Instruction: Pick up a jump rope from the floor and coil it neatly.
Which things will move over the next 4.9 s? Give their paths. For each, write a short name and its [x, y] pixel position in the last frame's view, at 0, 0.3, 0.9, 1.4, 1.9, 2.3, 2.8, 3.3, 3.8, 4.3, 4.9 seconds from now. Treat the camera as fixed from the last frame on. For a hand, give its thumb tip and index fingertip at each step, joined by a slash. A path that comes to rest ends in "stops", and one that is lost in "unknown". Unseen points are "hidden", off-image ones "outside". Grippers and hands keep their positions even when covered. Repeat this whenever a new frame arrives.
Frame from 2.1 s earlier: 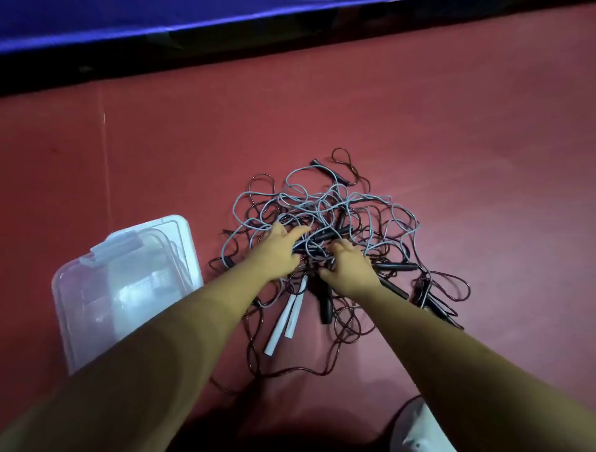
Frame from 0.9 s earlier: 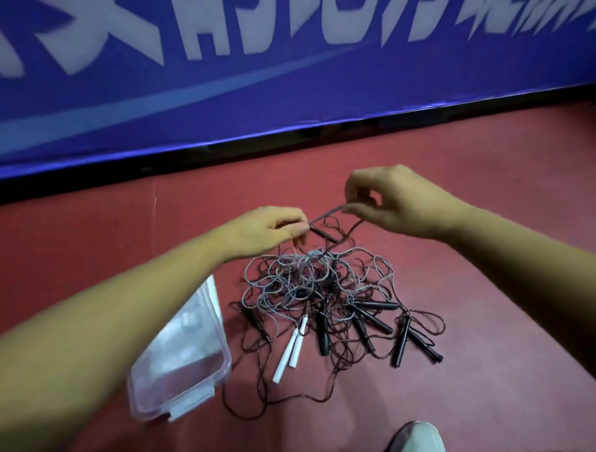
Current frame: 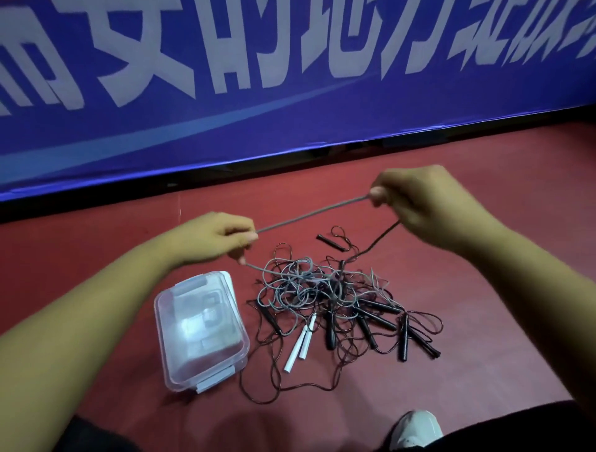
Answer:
gray jump rope with black handles: [312, 214] [312, 247] [316, 234] [313, 224] [324, 215] [335, 218] [306, 254] [323, 218] [291, 258] [294, 222] [290, 177]
left hand: [265, 237]/[248, 250] [295, 242]/[284, 259] [267, 234]/[260, 253] [290, 225]/[295, 272] [295, 189]/[291, 211] [305, 242]/[301, 283] [315, 241]/[310, 267] [284, 264]/[286, 282] [303, 242]/[308, 266] [301, 241]/[312, 248] [284, 202]/[287, 216]
right hand: [372, 187]/[374, 203] [329, 277]/[313, 231] [383, 248]/[388, 236] [339, 184]/[344, 214] [354, 239]/[345, 218] [389, 158]/[394, 173] [317, 247]/[310, 254] [375, 211]/[380, 220] [321, 228]/[321, 249] [361, 194]/[364, 203] [352, 203]/[350, 213]

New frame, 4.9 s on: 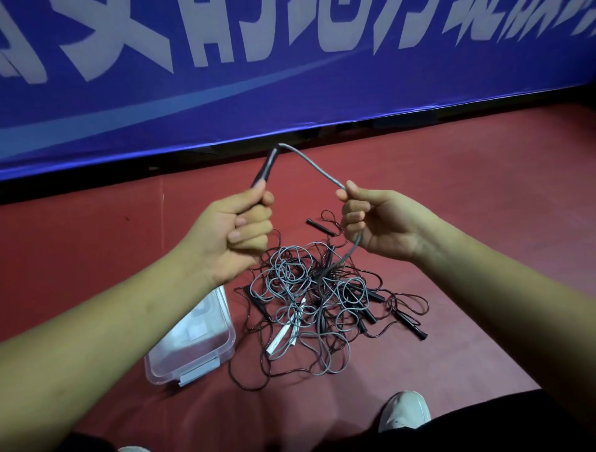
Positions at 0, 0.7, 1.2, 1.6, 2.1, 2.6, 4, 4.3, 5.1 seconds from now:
gray jump rope with black handles: [275, 157] [284, 194] [247, 202] [256, 196] [251, 199] [287, 205] [233, 220] [212, 186] [237, 218]
left hand: [267, 185]/[270, 200] [293, 211]/[298, 214] [202, 187]/[194, 187] [260, 221]/[263, 222] [219, 186]/[211, 190] [293, 224]/[300, 226] [199, 177]/[199, 182] [232, 184]/[243, 183] [222, 192]/[237, 196]
right hand: [343, 185]/[340, 196] [299, 231]/[294, 247] [350, 240]/[353, 251] [302, 245]/[302, 251] [337, 245]/[348, 263] [308, 219]/[310, 231] [346, 250]/[349, 263] [291, 229]/[293, 245] [302, 235]/[302, 249]

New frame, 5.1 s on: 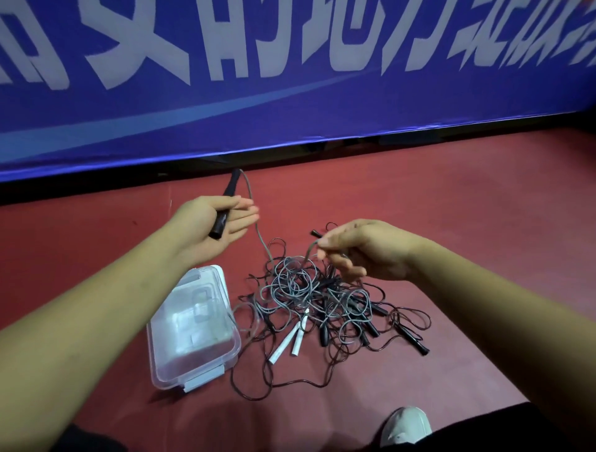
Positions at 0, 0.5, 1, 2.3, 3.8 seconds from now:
gray jump rope with black handles: [256, 228] [264, 188] [288, 203] [243, 195] [260, 221]
left hand: [242, 203]/[256, 206] [245, 181]/[239, 184] [290, 224]/[297, 225] [234, 190]/[238, 192] [238, 207]/[242, 205]
right hand: [319, 247]/[318, 260] [333, 265]/[340, 277] [292, 235]/[295, 260] [321, 236]/[323, 251] [329, 258]/[327, 281]

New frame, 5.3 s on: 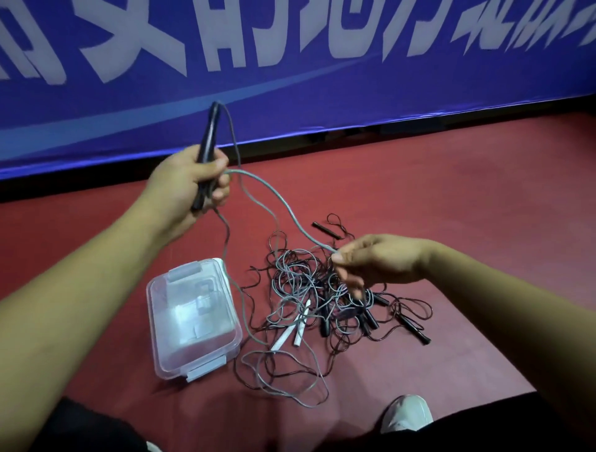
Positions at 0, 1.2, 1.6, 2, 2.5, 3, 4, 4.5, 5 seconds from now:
gray jump rope with black handles: [247, 191] [313, 264] [305, 252] [308, 258] [322, 253] [295, 206] [229, 181] [231, 188] [204, 214]
left hand: [227, 166]/[225, 163] [288, 219]/[294, 221] [322, 252]/[329, 243] [324, 258]/[339, 251] [332, 254]/[360, 252] [318, 225]/[320, 212] [227, 161]/[243, 155] [234, 160]/[253, 157] [207, 175]/[200, 176]
right hand: [331, 260]/[342, 278] [336, 187]/[338, 194] [330, 188]/[335, 205] [326, 188]/[318, 212] [328, 193]/[345, 220] [349, 181]/[337, 204] [278, 235]/[267, 261] [251, 254]/[244, 285] [276, 260]/[272, 279]

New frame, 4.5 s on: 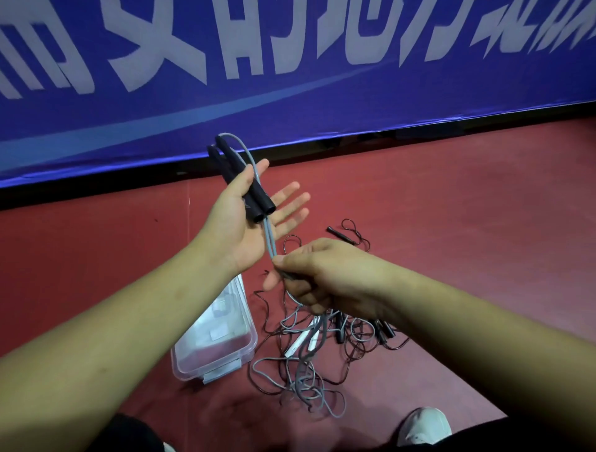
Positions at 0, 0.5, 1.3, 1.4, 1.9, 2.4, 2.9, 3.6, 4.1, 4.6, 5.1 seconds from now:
gray jump rope with black handles: [253, 194] [227, 218] [287, 220] [290, 214] [312, 259] [280, 201] [247, 199] [311, 274] [333, 251] [279, 185] [250, 191]
left hand: [257, 166]/[275, 163] [228, 180]/[221, 181] [291, 233]/[303, 238] [296, 216]/[306, 233] [307, 297]/[302, 295] [293, 214]/[303, 218] [260, 215]/[250, 212] [318, 291]/[275, 287] [333, 290]/[322, 286] [288, 207]/[275, 199] [265, 205]/[246, 200]
right hand: [272, 259]/[265, 289] [299, 266]/[295, 285] [380, 179]/[375, 192] [384, 180]/[377, 193] [366, 185]/[364, 198] [350, 223]/[347, 236] [332, 227]/[335, 250] [329, 215]/[338, 230] [347, 230]/[352, 233] [332, 213]/[340, 244] [328, 226]/[338, 246]

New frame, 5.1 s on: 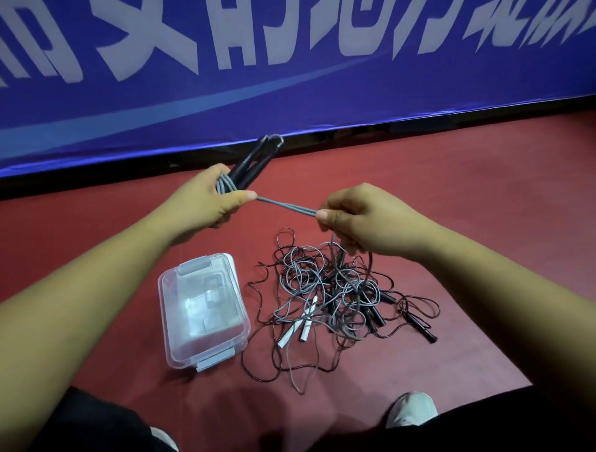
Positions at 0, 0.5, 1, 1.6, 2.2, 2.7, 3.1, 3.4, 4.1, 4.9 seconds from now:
gray jump rope with black handles: [240, 179] [286, 232] [309, 273] [273, 177] [248, 190] [285, 230] [305, 268] [302, 200] [232, 176] [304, 265]
left hand: [256, 194]/[237, 189] [294, 253]/[266, 238] [297, 286]/[293, 271] [279, 188]/[285, 166] [258, 200]/[248, 198] [300, 247]/[271, 239] [309, 280]/[303, 279] [307, 211]/[312, 206] [238, 173]/[233, 174] [309, 281]/[293, 275]
right hand: [318, 213]/[327, 233] [314, 215]/[321, 227] [322, 215]/[328, 208] [323, 227]/[330, 236] [315, 212]/[321, 230] [319, 196]/[343, 208] [336, 208]/[350, 200] [344, 201]/[345, 219] [335, 198]/[330, 219] [329, 177]/[337, 200]

